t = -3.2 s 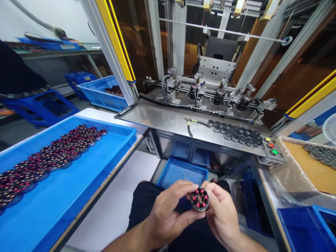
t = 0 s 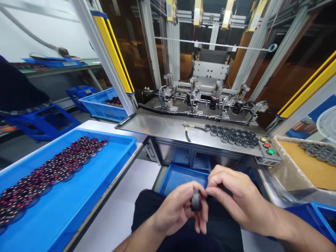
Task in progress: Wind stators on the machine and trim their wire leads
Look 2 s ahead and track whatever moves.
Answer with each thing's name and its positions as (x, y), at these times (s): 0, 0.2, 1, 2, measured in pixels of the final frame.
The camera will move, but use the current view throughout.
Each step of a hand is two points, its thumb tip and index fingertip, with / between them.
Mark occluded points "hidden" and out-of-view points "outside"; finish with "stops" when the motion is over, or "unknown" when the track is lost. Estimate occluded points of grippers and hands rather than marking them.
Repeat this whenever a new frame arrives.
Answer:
round stator with red wire windings: (196, 200) (197, 190) (191, 179) (201, 194)
left hand: (194, 189)/(206, 199) (188, 198)/(190, 182) (192, 190)/(186, 178) (203, 210)/(202, 184)
right hand: (211, 188)/(215, 200) (211, 186)/(215, 195) (201, 189)/(205, 202) (205, 203)/(207, 186)

